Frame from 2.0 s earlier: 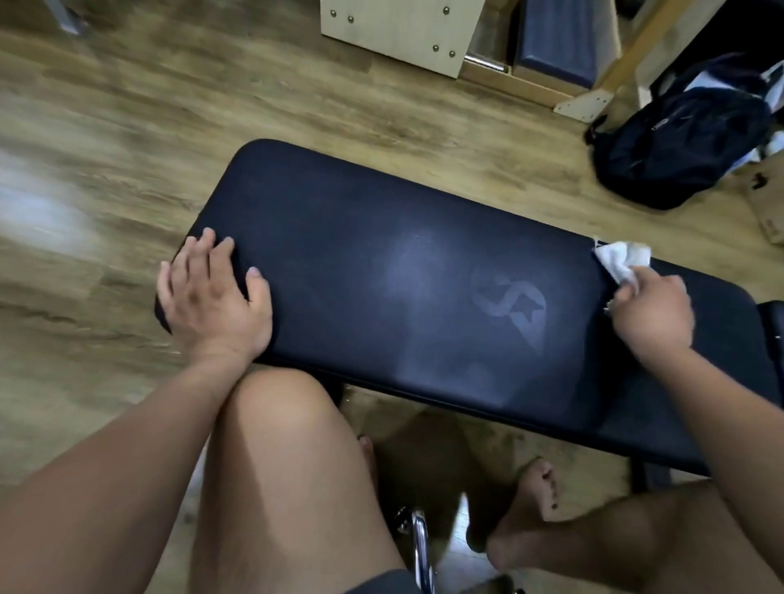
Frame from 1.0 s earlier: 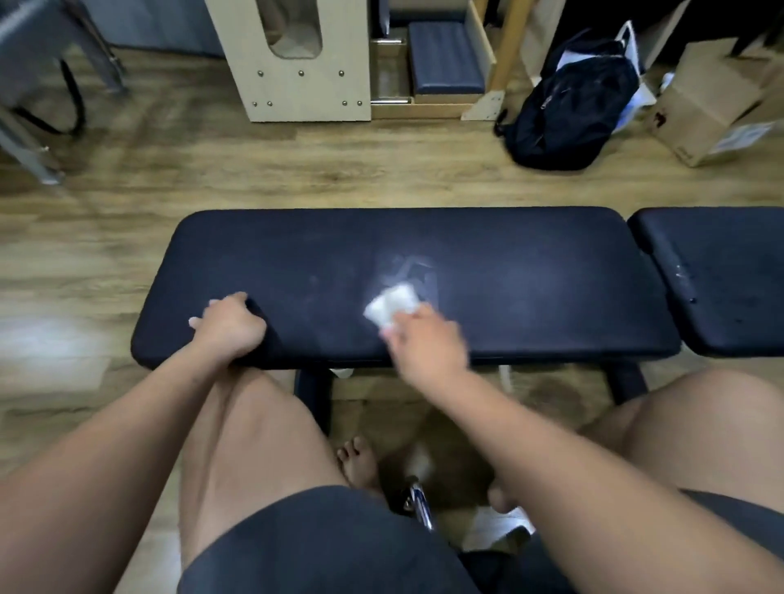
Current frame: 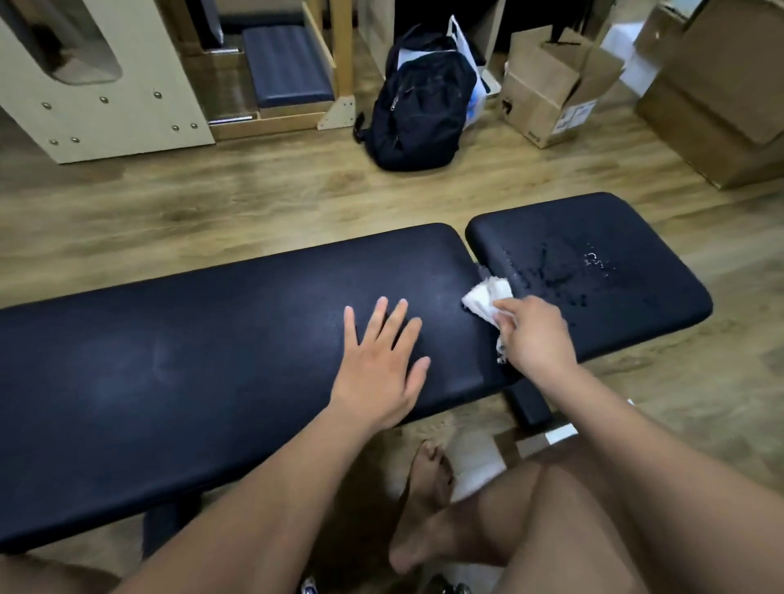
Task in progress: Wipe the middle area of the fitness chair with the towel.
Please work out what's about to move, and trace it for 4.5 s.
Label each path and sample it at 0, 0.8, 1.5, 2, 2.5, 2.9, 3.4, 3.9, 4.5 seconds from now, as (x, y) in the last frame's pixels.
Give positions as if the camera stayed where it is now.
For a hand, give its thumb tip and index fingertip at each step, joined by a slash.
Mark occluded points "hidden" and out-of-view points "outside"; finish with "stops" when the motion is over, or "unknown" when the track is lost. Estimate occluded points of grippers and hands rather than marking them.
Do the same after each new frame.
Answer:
small white towel: (489, 301) (470, 314) (499, 330) (472, 319) (519, 322) (488, 358) (417, 378) (390, 372) (407, 417)
left hand: (423, 358)/(411, 320) (426, 365)/(413, 328) (427, 362)/(412, 325) (424, 364)/(408, 330) (423, 364)/(410, 330) (429, 360)/(413, 326) (314, 439)/(306, 402) (225, 494)/(207, 460) (285, 476)/(267, 427)
right hand: (500, 314)/(495, 308) (476, 347)/(474, 334) (533, 330)/(524, 318) (490, 342)/(481, 330) (522, 351)/(517, 338) (492, 383)/(484, 365) (412, 400)/(415, 382) (422, 392)/(417, 369) (450, 435)/(452, 415)

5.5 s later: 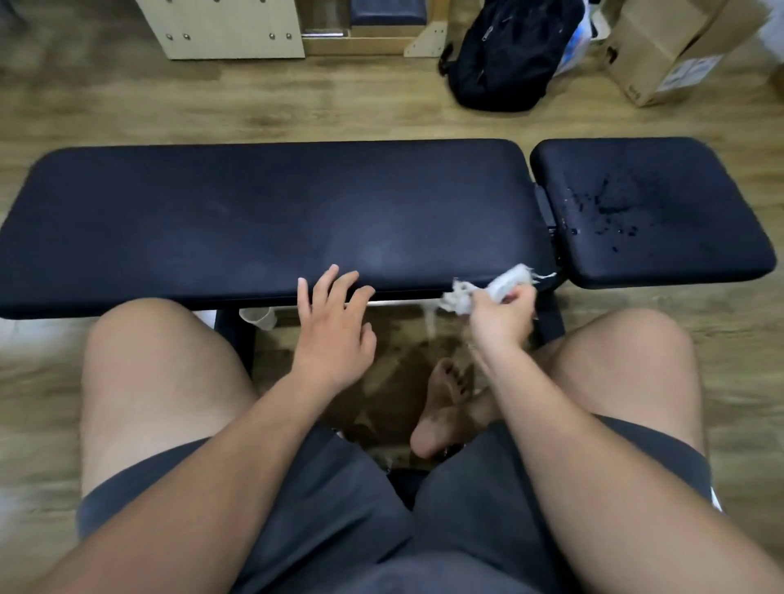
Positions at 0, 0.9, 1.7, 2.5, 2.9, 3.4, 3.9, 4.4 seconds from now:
small white towel: (492, 289) (379, 274) (264, 283) (207, 297) (125, 293) (48, 285) outside outside
left hand: (360, 328)/(363, 295) (224, 343)/(218, 327) (115, 329)/(130, 318) (127, 335)/(70, 292) (99, 341)/(74, 313) (66, 321)/(17, 309) (38, 320)/outside (46, 277)/outside
right hand: (468, 295)/(487, 293) (378, 304)/(383, 292) (272, 309)/(260, 271) (218, 312)/(206, 272) (141, 312)/(126, 291) (62, 308)/(75, 288) outside outside

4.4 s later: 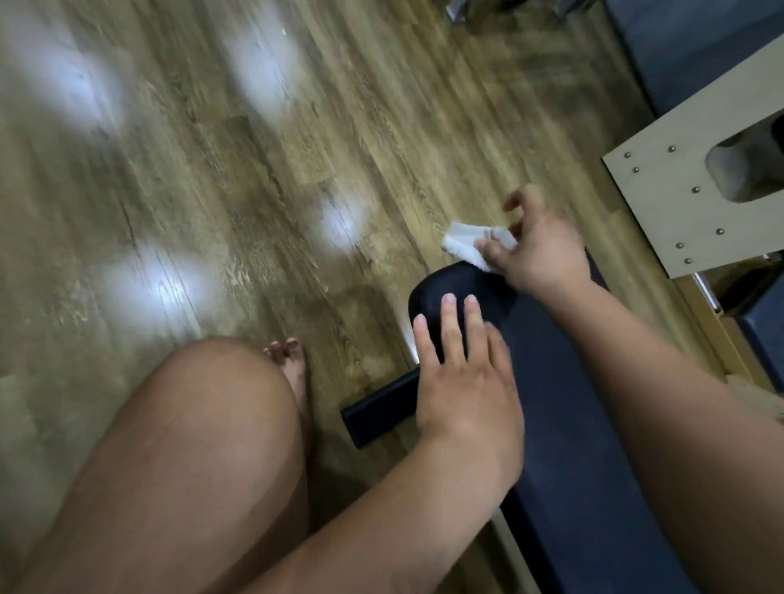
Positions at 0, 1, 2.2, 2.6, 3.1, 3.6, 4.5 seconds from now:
small white towel: (475, 242) (490, 239) (643, 344) (614, 277) (649, 335) (654, 371) outside
left hand: (498, 380)/(486, 304) (485, 361)/(470, 301) (609, 399)/(601, 349) (611, 399)/(602, 350) (612, 396)/(605, 346) (615, 400)/(606, 348) outside
right hand: (481, 241)/(495, 220) (513, 231)/(491, 237) (649, 327)/(627, 335) (631, 292)/(609, 281) (670, 347)/(655, 327) (678, 405)/(659, 397) outside

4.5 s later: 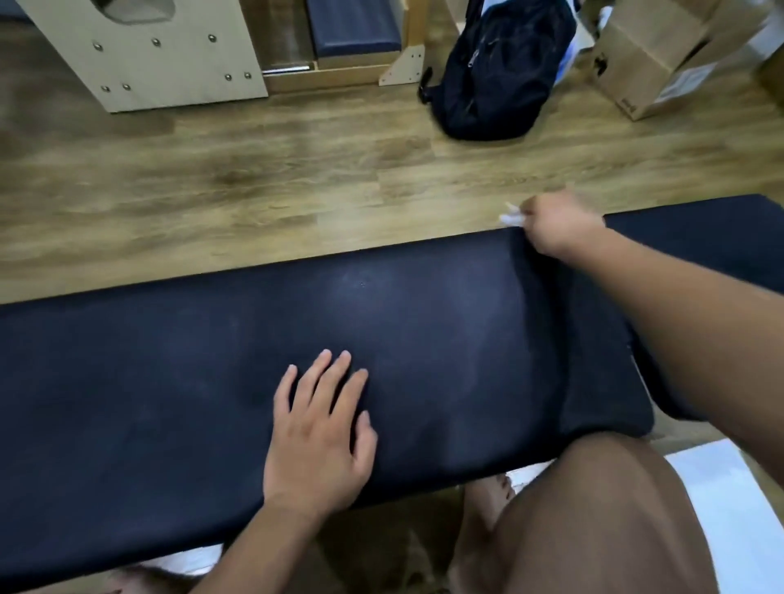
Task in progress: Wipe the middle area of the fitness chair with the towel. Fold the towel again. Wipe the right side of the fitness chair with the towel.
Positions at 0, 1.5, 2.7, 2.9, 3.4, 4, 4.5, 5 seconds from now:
small white towel: (513, 218) (638, 527) (582, 229) (574, 219) (579, 238) (621, 315) (652, 382) (669, 366)
left hand: (363, 414)/(357, 376) (587, 509)/(588, 520) (488, 395)/(465, 354) stops
right hand: (525, 222)/(528, 226) (671, 532)/(670, 524) (591, 236)/(593, 228) (589, 236)/(594, 238) (590, 238)/(585, 245) (630, 334)/(636, 341) (667, 411)/(668, 427) (714, 353)/(706, 360)

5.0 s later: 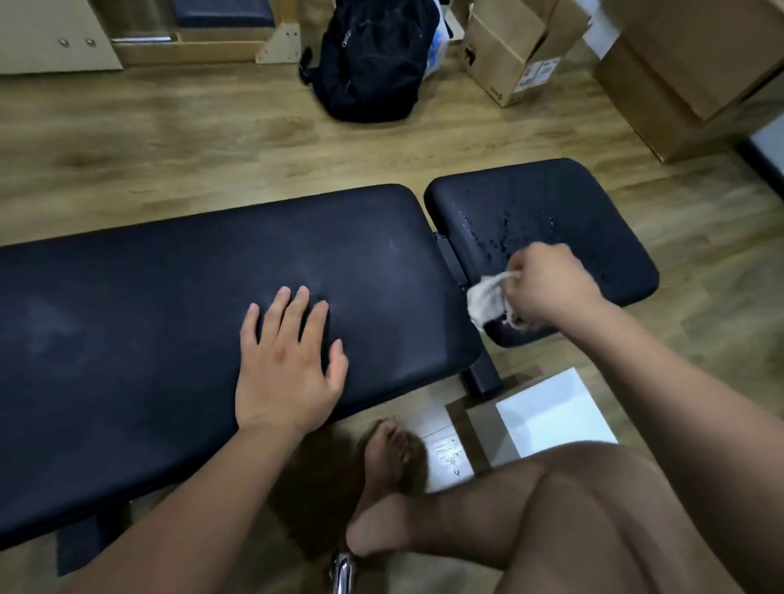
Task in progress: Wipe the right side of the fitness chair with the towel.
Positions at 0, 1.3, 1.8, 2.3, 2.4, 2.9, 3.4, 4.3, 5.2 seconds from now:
small white towel: (489, 300) (525, 324) (660, 321) (565, 299) (527, 303) (625, 277) (653, 272) (610, 274) (510, 312)
left hand: (333, 344)/(313, 309) (365, 371)/(311, 291) (469, 377)/(450, 299) (490, 321)/(456, 280) (481, 322)/(452, 283) stops
right hand: (518, 284)/(515, 291) (554, 343)/(547, 326) (670, 309)/(650, 304) (556, 315)/(563, 291) (526, 319)/(527, 299) (616, 293)/(611, 298) (656, 282)/(656, 284) (597, 289)/(595, 298) (515, 326)/(510, 322)

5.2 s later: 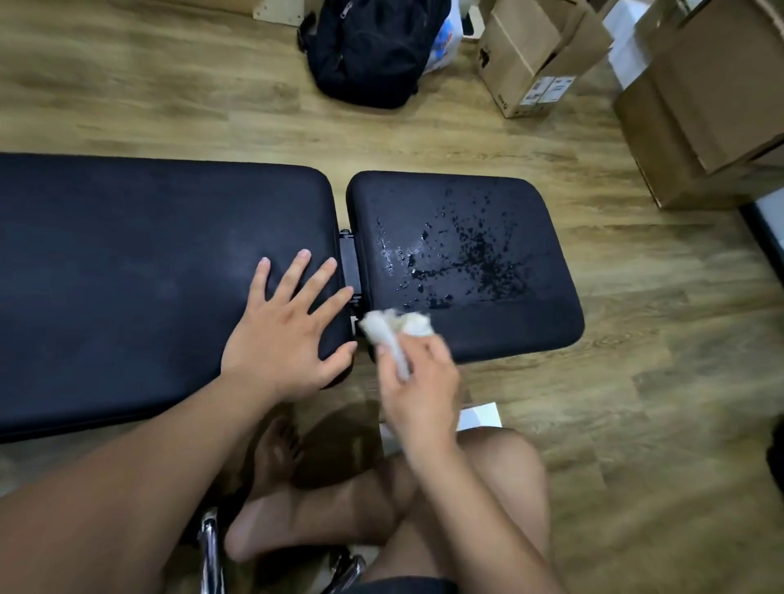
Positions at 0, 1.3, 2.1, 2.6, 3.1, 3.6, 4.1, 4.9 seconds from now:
small white towel: (392, 333) (511, 353) (412, 352) (544, 323) (479, 307) (368, 318) (511, 285) (469, 281)
right hand: (389, 351)/(393, 344) (466, 374)/(472, 357) (400, 372)/(406, 361) (554, 347)/(550, 339) (500, 329)/(499, 323) (370, 340)/(363, 326) (501, 308)/(496, 303) (464, 304)/(462, 298)

